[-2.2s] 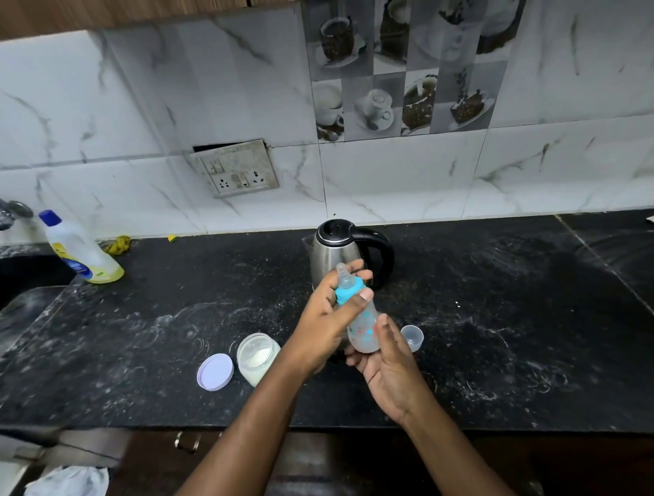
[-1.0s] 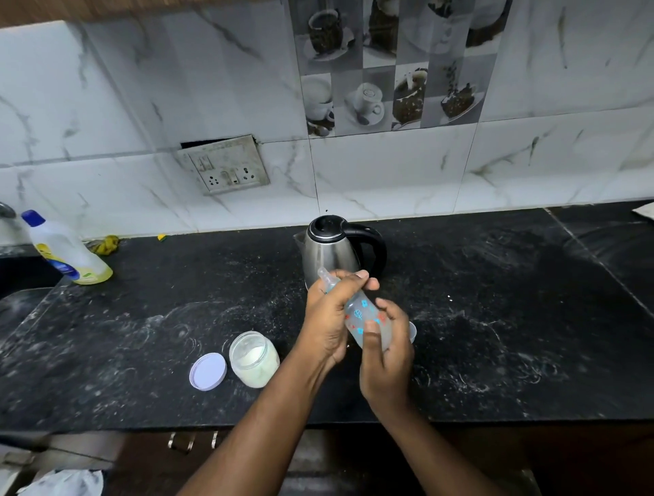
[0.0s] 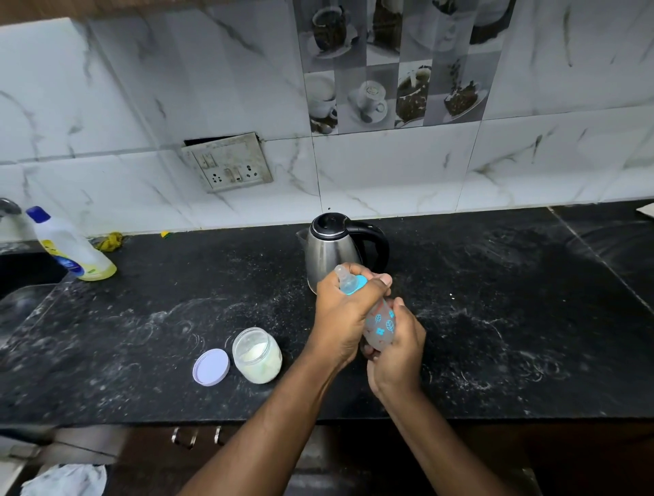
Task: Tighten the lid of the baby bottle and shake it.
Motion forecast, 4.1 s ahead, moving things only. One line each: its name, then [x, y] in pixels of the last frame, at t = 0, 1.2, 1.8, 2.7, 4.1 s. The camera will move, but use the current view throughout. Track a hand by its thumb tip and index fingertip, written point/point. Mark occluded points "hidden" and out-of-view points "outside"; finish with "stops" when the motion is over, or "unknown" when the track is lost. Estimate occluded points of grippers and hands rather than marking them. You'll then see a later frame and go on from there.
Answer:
baby bottle with blue collar: [370, 312] [370, 325] [369, 310] [356, 318] [377, 328]
clear plastic bottle cap: [407, 330] [407, 330] [407, 330] [391, 289] [382, 305]
left hand: [388, 281]/[374, 284] [386, 348]/[396, 328] [392, 326]/[385, 312] [379, 333]/[365, 315] [394, 349]/[387, 334]
right hand: [395, 299]/[373, 309] [364, 324]/[342, 293] [371, 315]/[358, 274] [390, 308]/[388, 264] [359, 308]/[382, 295]

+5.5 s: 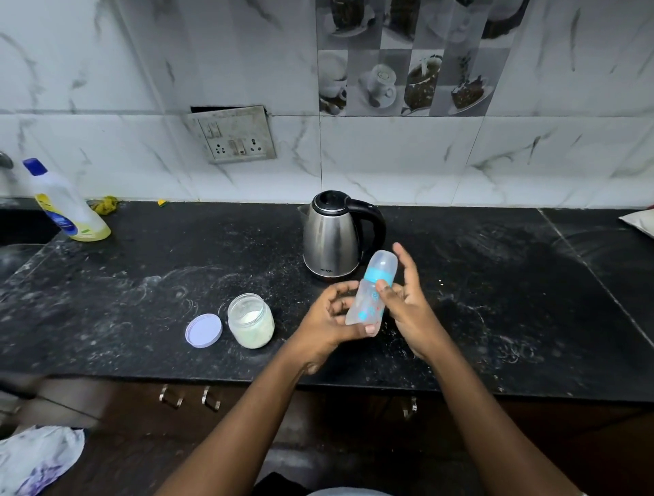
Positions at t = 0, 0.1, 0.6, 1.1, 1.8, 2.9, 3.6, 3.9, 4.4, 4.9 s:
baby bottle with blue collar: [370, 298] [368, 305] [397, 297] [402, 283] [411, 282] [397, 300] [397, 293] [389, 301] [395, 301] [396, 298]
clear plastic bottle cap: [382, 266] [376, 275] [420, 275] [422, 259] [429, 254] [407, 267] [413, 259] [398, 267] [406, 266] [410, 265]
left hand: [375, 335]/[359, 288] [375, 346]/[353, 298] [346, 367]/[325, 332] [352, 370]/[324, 336] [347, 363]/[319, 329] stops
right hand: [375, 282]/[393, 246] [367, 299]/[381, 258] [392, 298]/[416, 263] [396, 288]/[417, 248] [405, 288]/[425, 243] [394, 302]/[406, 249] [399, 294]/[414, 243] [387, 302]/[399, 249] [393, 303]/[408, 249] [398, 301]/[412, 248]

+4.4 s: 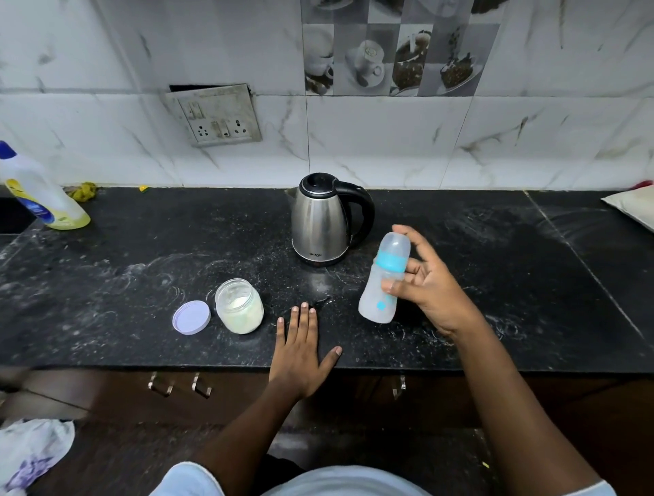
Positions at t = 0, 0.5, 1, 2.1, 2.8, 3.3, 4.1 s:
baby bottle with blue collar: [383, 281] [385, 279] [389, 274] [393, 274] [390, 277] [378, 287] [378, 294]
clear plastic bottle cap: [394, 246] [398, 246] [405, 241] [411, 243] [408, 248] [394, 256] [391, 261]
right hand: [381, 284]/[396, 229] [386, 281]/[400, 228] [390, 276]/[407, 225] [393, 276]/[413, 227] [389, 279]/[410, 232] [378, 289]/[395, 240] [376, 295]/[391, 245]

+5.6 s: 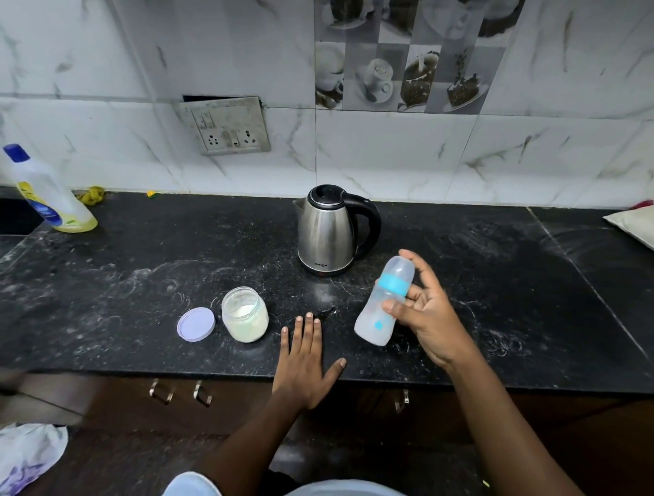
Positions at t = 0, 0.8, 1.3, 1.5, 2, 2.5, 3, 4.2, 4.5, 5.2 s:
baby bottle with blue collar: [383, 304] [393, 291] [382, 306] [394, 291] [378, 309] [387, 289] [381, 304] [392, 283] [389, 289] [394, 292]
clear plastic bottle cap: [399, 271] [413, 262] [395, 273] [415, 262] [390, 276] [406, 260] [392, 271] [412, 255] [410, 260] [413, 262]
right hand: [381, 305]/[399, 254] [392, 292]/[415, 248] [379, 308]/[395, 257] [393, 292]/[416, 249] [375, 310]/[389, 260] [384, 291]/[406, 245] [377, 306]/[390, 255] [388, 284]/[413, 241] [386, 291]/[411, 246] [391, 296]/[413, 247]

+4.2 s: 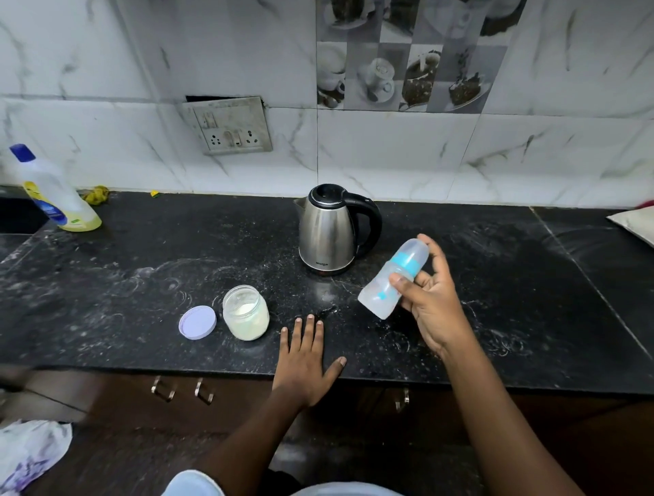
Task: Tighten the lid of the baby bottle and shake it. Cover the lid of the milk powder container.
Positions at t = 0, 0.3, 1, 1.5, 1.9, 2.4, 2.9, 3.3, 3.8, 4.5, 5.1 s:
baby bottle with blue collar: [391, 281] [389, 288] [393, 291] [381, 298] [393, 289] [374, 307] [392, 283] [403, 285] [370, 312] [359, 316] [359, 313]
clear plastic bottle cap: [412, 254] [409, 259] [413, 260] [395, 266] [415, 259] [387, 273] [412, 252] [426, 257] [375, 287] [361, 302] [362, 303]
right hand: [387, 283]/[412, 240] [385, 289]/[411, 244] [390, 294]/[412, 246] [377, 300]/[397, 249] [392, 291]/[416, 246] [373, 311]/[388, 256] [393, 282]/[416, 237] [400, 285]/[428, 243] [360, 317]/[375, 269] [353, 326]/[359, 290] [355, 319]/[389, 274]

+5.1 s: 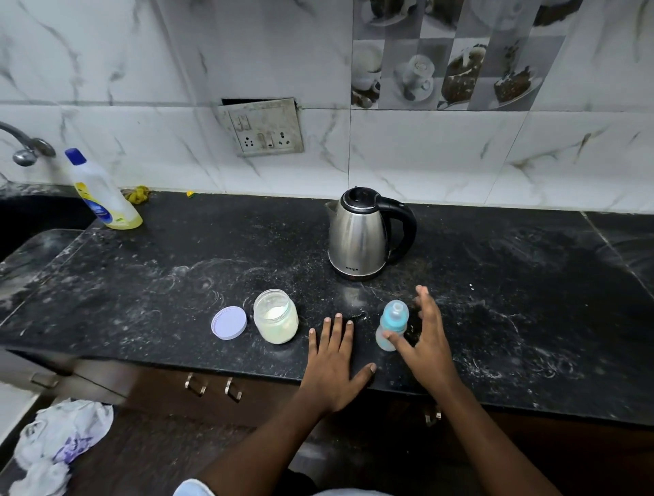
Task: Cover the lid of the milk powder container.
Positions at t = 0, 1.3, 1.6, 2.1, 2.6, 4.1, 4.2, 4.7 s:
round lavender jar lid: [229, 322] [232, 296] [264, 253] [284, 260] [265, 302] stops
left hand: [373, 363]/[348, 320] [249, 301]/[232, 284] [265, 246]/[264, 233] [257, 239]/[266, 243] [277, 328]/[273, 293] [280, 333]/[274, 295] stops
right hand: [387, 330]/[426, 286] [277, 344]/[295, 286] [267, 292]/[292, 239] [279, 284]/[290, 238] [270, 326]/[253, 282] [260, 322]/[253, 277] [270, 324]/[249, 286] [264, 326]/[249, 291]

